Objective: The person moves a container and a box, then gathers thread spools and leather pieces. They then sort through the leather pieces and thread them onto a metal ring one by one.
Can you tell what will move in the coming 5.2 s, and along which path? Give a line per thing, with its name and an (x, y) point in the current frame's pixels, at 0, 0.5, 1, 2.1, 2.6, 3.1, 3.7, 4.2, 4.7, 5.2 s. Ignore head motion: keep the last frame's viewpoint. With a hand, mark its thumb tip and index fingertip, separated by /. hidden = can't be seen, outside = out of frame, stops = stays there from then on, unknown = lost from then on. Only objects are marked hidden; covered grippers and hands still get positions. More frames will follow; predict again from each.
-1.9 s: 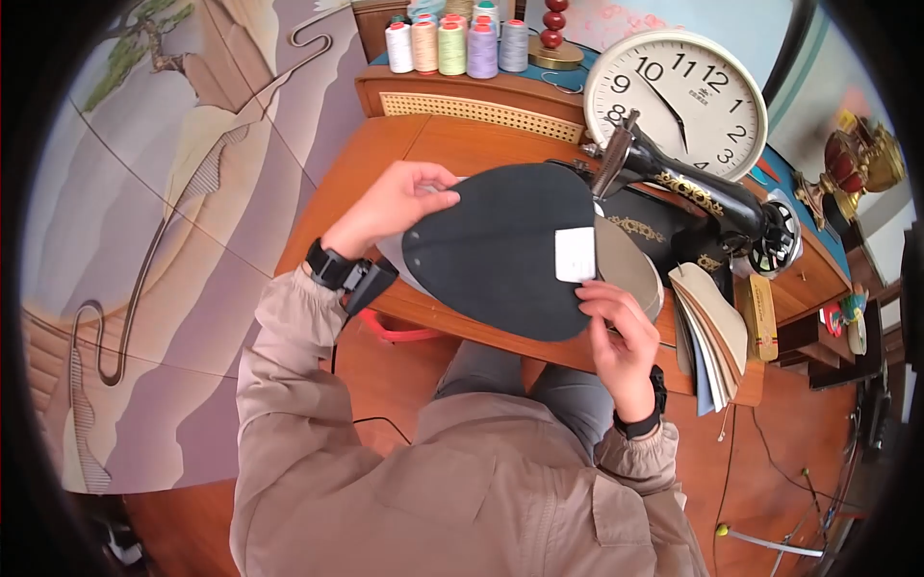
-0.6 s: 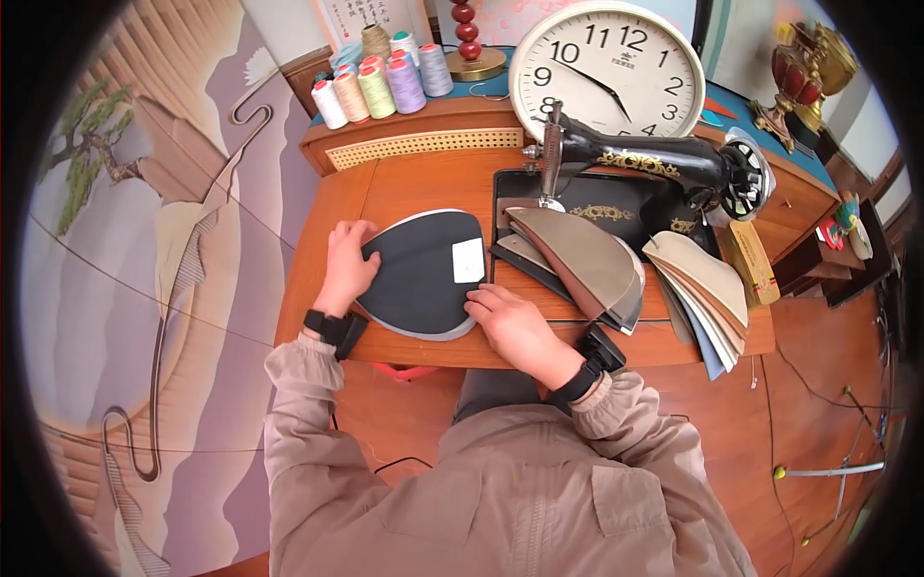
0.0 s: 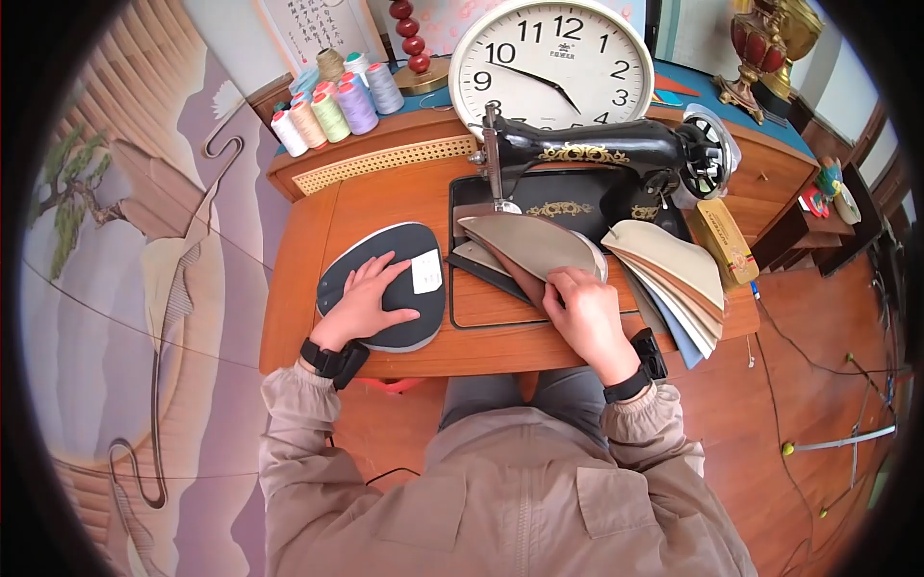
taupe leather piece with tan back: (540, 247) (539, 277) (544, 278) (504, 342) (429, 358) (375, 281) (386, 286) (386, 283) (376, 281) (376, 281)
brown leather piece: (520, 274) (520, 274) (520, 274) (520, 274) (520, 274) (520, 274) (520, 274) (528, 247) (534, 249) (535, 295)
left hand: (415, 316)/(409, 263) (491, 317)/(491, 269) (507, 296)/(493, 247) (495, 334)/(490, 291) (479, 345)/(505, 348) (346, 249)/(338, 239) (359, 268)/(356, 247) (411, 327)/(411, 269) (495, 319)/(492, 279) (487, 296)/(475, 257)
right hand: (553, 291)/(557, 288) (582, 285)/(594, 261) (588, 283)/(592, 264) (545, 351)/(539, 350) (498, 341)/(495, 351) (429, 320)/(421, 313) (444, 330)/(434, 317) (538, 292)/(546, 283) (540, 303)/(551, 290) (582, 299)/(594, 279)

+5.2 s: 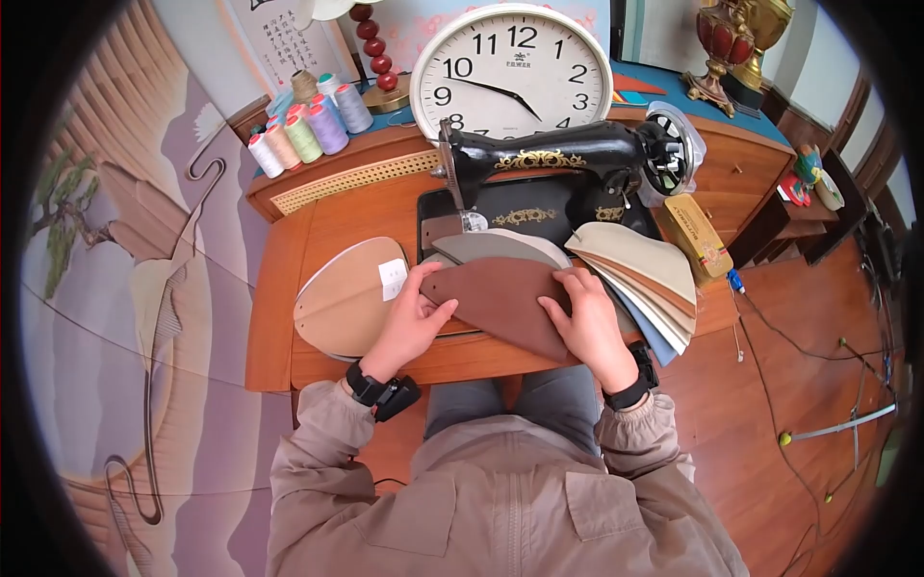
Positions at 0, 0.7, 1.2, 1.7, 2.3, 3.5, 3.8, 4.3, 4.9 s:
brown leather piece: (500, 301) (480, 317) (351, 298) stops
gray leather piece with beige back: (498, 247) (498, 247) (498, 247) (498, 247) (489, 258) (508, 306) (497, 305) (436, 355) (345, 302)
left hand: (453, 304)/(441, 268) (423, 289)/(435, 316) (312, 285)/(310, 274) (322, 294)/(315, 278) (393, 325)/(386, 276) (479, 348)/(485, 304) (465, 302)/(452, 276) (441, 335)/(446, 302) (307, 283)/(311, 277)
right hand: (546, 303)/(557, 282) (525, 342)/(518, 340) (416, 346)/(402, 338) (403, 351)/(391, 342) (503, 294)/(506, 277) (544, 315)/(552, 288) (538, 337)/(535, 316) (503, 358)/(483, 350) (403, 350)/(378, 335)

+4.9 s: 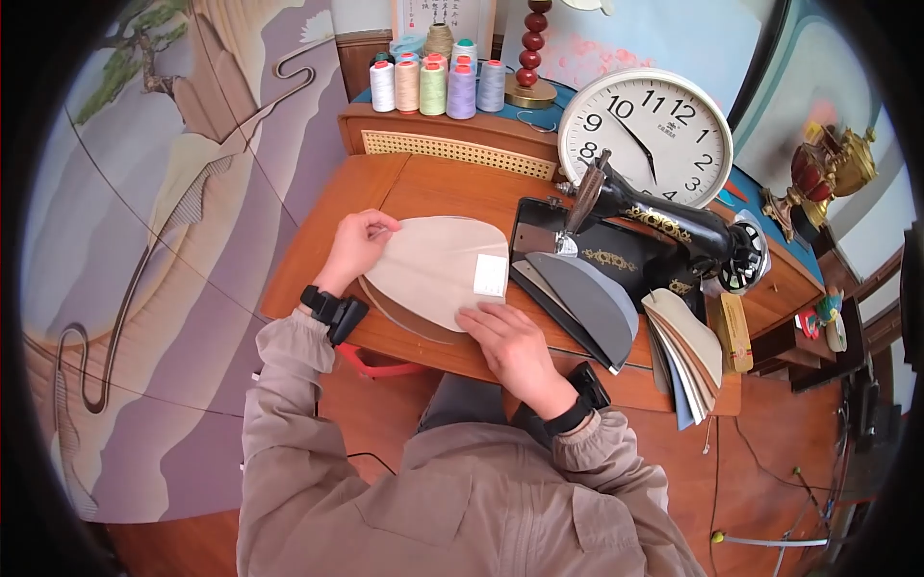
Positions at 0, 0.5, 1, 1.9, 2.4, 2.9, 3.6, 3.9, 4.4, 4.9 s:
gray leather piece with blue-gray back: (588, 300) (588, 300) (589, 290) (586, 349) (544, 353) (442, 273) (437, 273) (439, 276) (437, 272) (428, 268)
dark gray leather piece with blue-gray back: hidden hidden hidden (596, 297) (596, 297) (596, 297) (596, 297) (596, 297) (599, 293) (594, 328)
left hand: (388, 232)/(395, 228) (462, 318)/(469, 262) unknown
right hand: (484, 340)/(466, 317) (508, 332)/(509, 314) (593, 325)/(597, 316) (615, 394)/(615, 377) (617, 362)/(624, 348) (519, 338)/(503, 315) (481, 342)/(469, 319) (536, 329)/(536, 317) (593, 329)/(597, 319) (608, 354)/(619, 338)

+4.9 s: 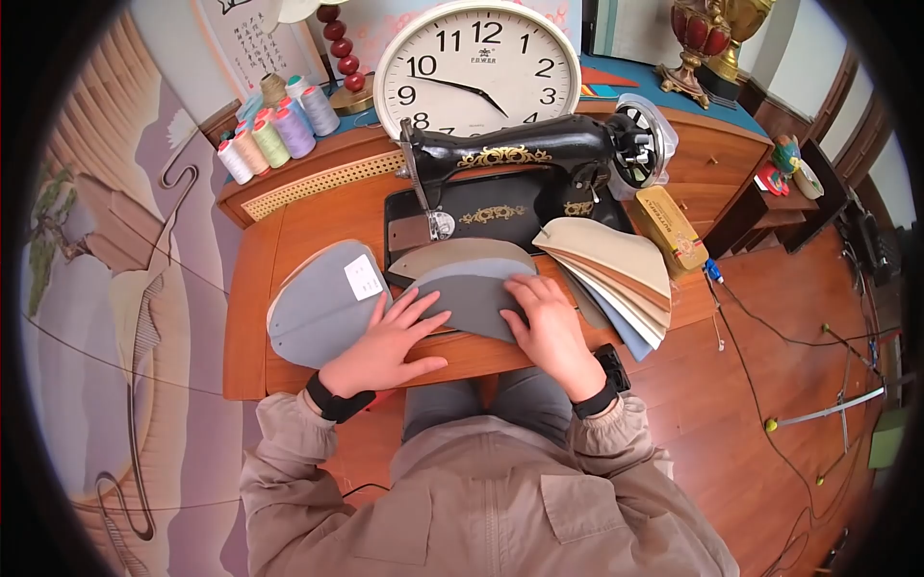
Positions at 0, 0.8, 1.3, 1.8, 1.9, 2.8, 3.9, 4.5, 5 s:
dark gray leather piece with blue-gray back: (471, 299) (436, 353) (336, 345) (320, 299) (318, 294) (332, 304) (321, 298) stops
olive-taupe leather piece with tan back: (459, 252) (459, 252) (459, 252) (459, 252) (459, 252) (456, 263) (465, 312) (464, 334) (418, 364)
left hand: (441, 366)/(447, 315) (431, 329)/(430, 311) (342, 373)/(380, 336) (288, 282)/(298, 267) (285, 276)/(295, 257) (362, 331)/(358, 283) (436, 345)/(441, 313) (443, 312)/(434, 282) (407, 316)/(395, 299)
right hand: (503, 317)/(506, 297) (475, 370)/(451, 356) (417, 320)/(381, 301) (383, 337)/(354, 325) (383, 340)/(355, 327) (482, 295)/(484, 287) (522, 309)/(514, 290) (501, 380)/(468, 371) (441, 368)/(402, 361)

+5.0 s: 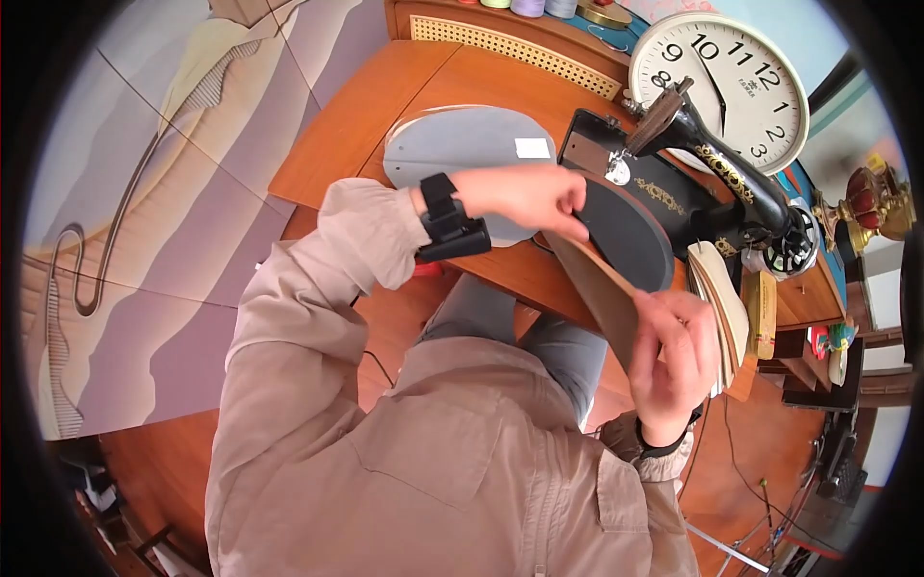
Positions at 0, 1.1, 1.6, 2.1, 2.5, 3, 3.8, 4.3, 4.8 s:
olive-taupe leather piece with tan back: (599, 293) (492, 175) (494, 172) (503, 176) (505, 165) (505, 165) hidden hidden hidden
black leather piece: (627, 234) (627, 234) (628, 229) (680, 219) (619, 282) (614, 283) (531, 169) (497, 169) (488, 169)
left hand: (578, 233)/(568, 208) (444, 132)/(440, 128) (464, 136)/(472, 104) (507, 217)/(532, 172) (577, 248)/(591, 209) (616, 247)/(605, 238) (483, 115)/(500, 101) (515, 182)/(535, 142) (519, 209)/(534, 152)
right hand: (645, 316)/(644, 292) (542, 266)/(534, 243) (593, 262)/(596, 241) (686, 269)/(687, 266) (646, 307)/(655, 299) (662, 300)/(667, 287) (588, 266)/(588, 247) (536, 255)/(538, 235) (635, 271)/(637, 264)

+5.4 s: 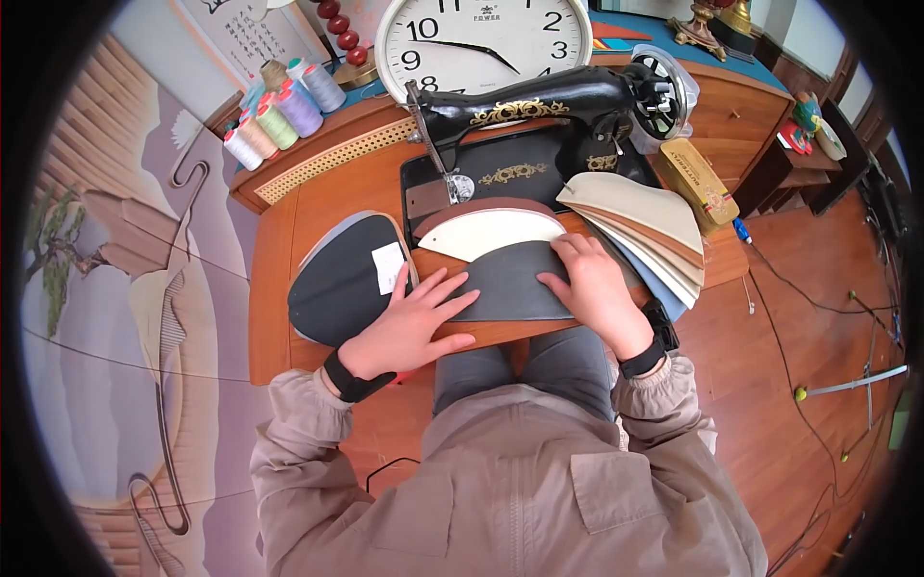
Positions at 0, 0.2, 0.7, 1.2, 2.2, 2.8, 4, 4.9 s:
charcoal leather piece: (508, 283) (514, 283) (509, 289) (515, 323) (337, 287) (346, 284) (352, 290) (352, 290)
left hand: (465, 343)/(474, 293) (471, 336)/(476, 291) (477, 304)/(480, 269) (514, 325)/(515, 285) (318, 249)/(315, 221) (377, 290)/(376, 247) (550, 465)/(548, 431) (540, 508)/(527, 475)
right hand: (550, 277)/(554, 252) (551, 277)/(559, 239) (563, 273)/(559, 261) (553, 335)/(558, 336) (405, 321)/(393, 312) (427, 345)/(409, 328) (514, 342)/(481, 315) (513, 338)/(476, 323)

